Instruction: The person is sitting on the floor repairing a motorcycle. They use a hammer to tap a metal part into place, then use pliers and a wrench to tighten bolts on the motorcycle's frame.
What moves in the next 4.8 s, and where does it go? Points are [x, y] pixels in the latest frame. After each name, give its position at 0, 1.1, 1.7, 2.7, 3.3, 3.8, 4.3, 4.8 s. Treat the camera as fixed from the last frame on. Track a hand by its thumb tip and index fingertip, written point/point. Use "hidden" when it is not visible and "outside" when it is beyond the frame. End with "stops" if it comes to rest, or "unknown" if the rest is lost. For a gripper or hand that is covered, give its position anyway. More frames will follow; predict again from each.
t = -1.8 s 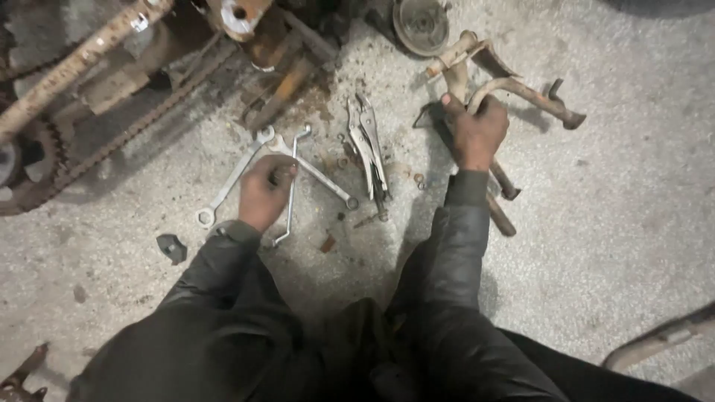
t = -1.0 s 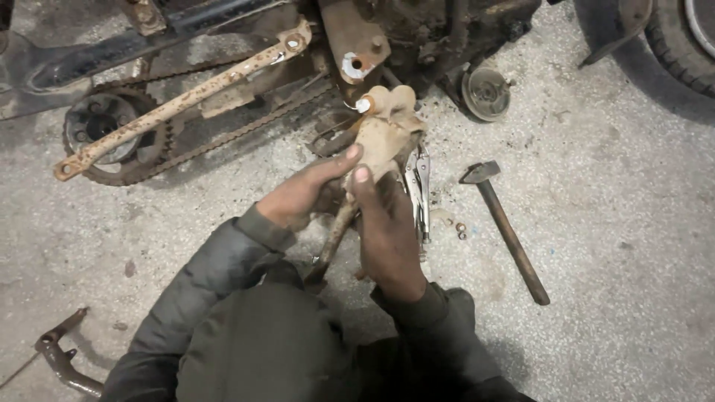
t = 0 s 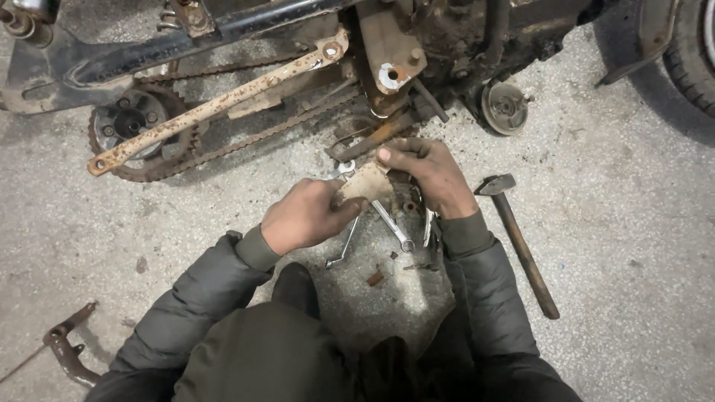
rusty motorcycle center stand: [363, 186] [377, 163] [401, 166] [400, 166] [389, 177] [379, 175] [348, 167] [370, 176]
wooden-handled hammer: [518, 243] [567, 254] [503, 222] [485, 221] [476, 217] [479, 222] [494, 223] [506, 245]
left hand: [357, 211]/[340, 211] [374, 184]/[355, 172] [392, 189]/[373, 178] [401, 194]/[373, 182] [383, 201]/[358, 192] [381, 194]/[348, 198] [337, 128]/[339, 151] [351, 139]/[359, 159]
right hand: [378, 148]/[385, 148] [520, 199]/[523, 226] [472, 194]/[483, 202] [455, 201]/[467, 213] [457, 199]/[464, 213] [461, 199]/[453, 208] [471, 195]/[476, 189] [434, 176]/[424, 184]

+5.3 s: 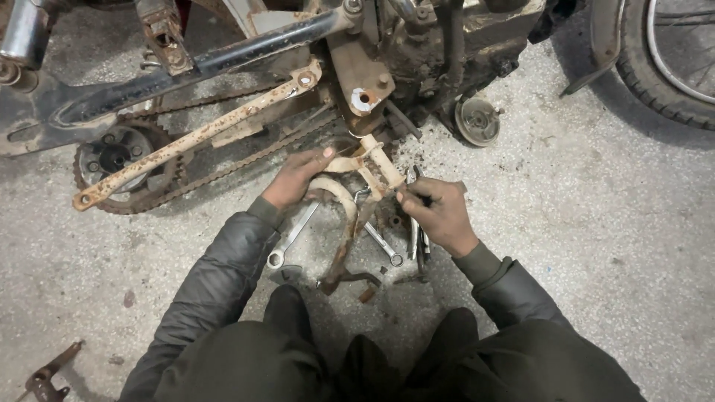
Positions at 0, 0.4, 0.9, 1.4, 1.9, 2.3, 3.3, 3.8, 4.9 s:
rusty motorcycle center stand: [346, 188] [356, 182] [365, 188] [392, 155] [390, 152] [391, 152] [394, 152] [395, 153] [350, 186]
left hand: [339, 157]/[341, 172] [340, 187]/[334, 193] [392, 208]/[355, 200] [417, 171]/[392, 176] [415, 170]/[392, 169] [418, 170]/[391, 158] [413, 170]/[397, 162] [411, 166]/[393, 148] [395, 206]/[383, 186]
right hand: [398, 198]/[405, 206] [401, 196]/[402, 205] [394, 204]/[404, 219] [415, 162]/[422, 149] [419, 163]/[424, 151] [420, 163]/[426, 154] [422, 156]/[440, 155] [425, 156]/[439, 154] [418, 231]/[426, 231]

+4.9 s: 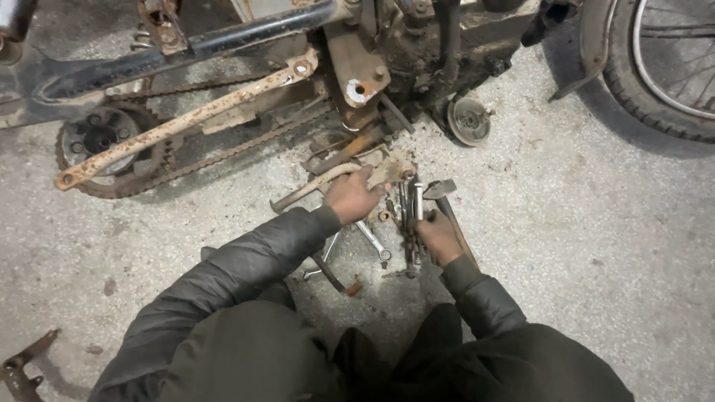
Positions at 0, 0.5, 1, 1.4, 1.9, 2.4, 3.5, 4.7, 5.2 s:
rusty motorcycle center stand: [344, 173] [349, 173] [358, 182] [358, 182] [358, 184] [357, 187] [362, 183] [367, 184] [377, 189]
silver locking pliers: [412, 218] [414, 236] [427, 244] [426, 244] [419, 249] [416, 252] [415, 237] [421, 246] [442, 239]
left hand: [389, 194]/[377, 175] [387, 201]/[380, 181] [386, 209]/[378, 191] [386, 214]/[380, 199] [383, 216]/[372, 213] [375, 221]/[373, 205] [381, 211]/[378, 194] [387, 210]/[379, 200] [362, 213]/[360, 198]
right hand: [410, 221]/[417, 222] [396, 252]/[404, 258] [430, 273]/[418, 270] [430, 285]/[424, 272] [427, 291]/[424, 299] [414, 294]/[418, 289] [419, 274]/[426, 268] [411, 282]/[417, 287] [429, 268]/[439, 276]

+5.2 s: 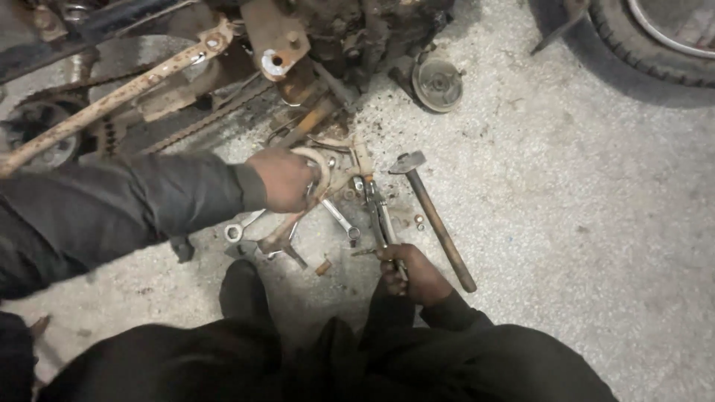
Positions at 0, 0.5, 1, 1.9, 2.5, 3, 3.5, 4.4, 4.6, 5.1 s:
rusty motorcycle center stand: [322, 173] [318, 154] [310, 158] [311, 156] [311, 160] [315, 161] [312, 159] [297, 163] [296, 163] [296, 169]
silver locking pliers: [380, 223] [384, 215] [386, 218] [380, 213] [371, 220] [374, 225] [374, 223] [368, 234] [369, 235] [367, 224]
left hand: [306, 198]/[306, 183] [390, 163]/[363, 157] [364, 159]/[344, 144] [353, 171]/[349, 149] [349, 175]/[352, 163] [353, 178]/[358, 170] [352, 174]/[356, 167] [354, 149]/[285, 155] [347, 148]/[290, 155] [338, 154]/[292, 161]
right hand: [373, 252]/[386, 260] [390, 242]/[393, 244] [392, 248]/[398, 240] [375, 247]/[393, 229] [365, 256]/[377, 259] [374, 255]/[385, 261] [369, 258]/[378, 263] [361, 264]/[365, 268] [364, 254]/[371, 271] [367, 237]/[350, 232]

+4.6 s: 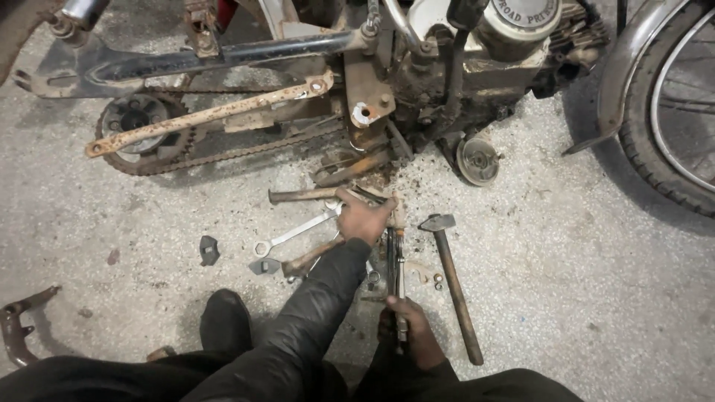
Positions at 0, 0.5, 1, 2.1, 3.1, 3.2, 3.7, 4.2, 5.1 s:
left hand: [395, 195]/[339, 190] [386, 199]/[339, 195] [395, 200]/[341, 198] [394, 188]/[358, 193] [380, 181]/[348, 187] [376, 181]/[345, 187] [381, 181]/[332, 189] [390, 186]/[340, 188] [387, 182]/[339, 191]
right hand: [388, 297]/[392, 315] [395, 281]/[377, 273] [410, 272]/[393, 252] [408, 263]/[384, 263] [390, 263]/[384, 259] [387, 267]/[385, 264] [385, 270]/[386, 271] [383, 278]/[377, 268] [373, 276]/[375, 275]

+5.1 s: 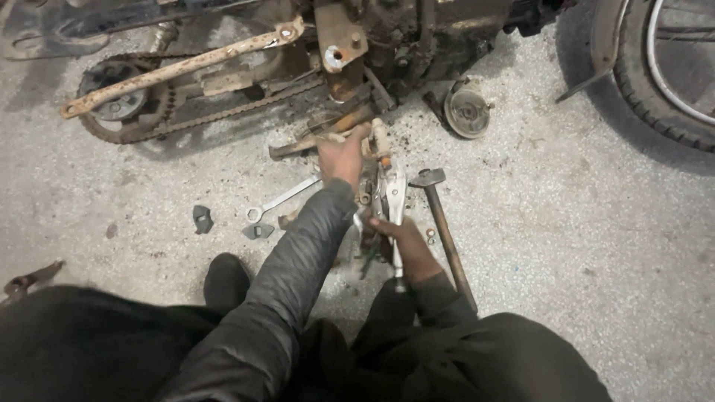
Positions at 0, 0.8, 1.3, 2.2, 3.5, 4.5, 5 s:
rusty motorcycle center stand: [333, 140] [321, 131] [322, 136] [318, 136] [336, 141] [328, 140] [320, 141]
silver locking pliers: [390, 218] [411, 197] [418, 207] [433, 227] hidden hidden hidden
left hand: [366, 123]/[323, 141] [359, 121]/[310, 130] [361, 121]/[315, 133] [358, 133]/[322, 134] [380, 141]/[349, 146] [367, 144]/[332, 143] [353, 141]/[325, 143]
right hand: [357, 217]/[361, 220] [406, 211]/[413, 209] [379, 167]/[370, 172] [370, 179]/[368, 184] [357, 201]/[381, 128] [350, 200]/[378, 133] [345, 196]/[368, 132]

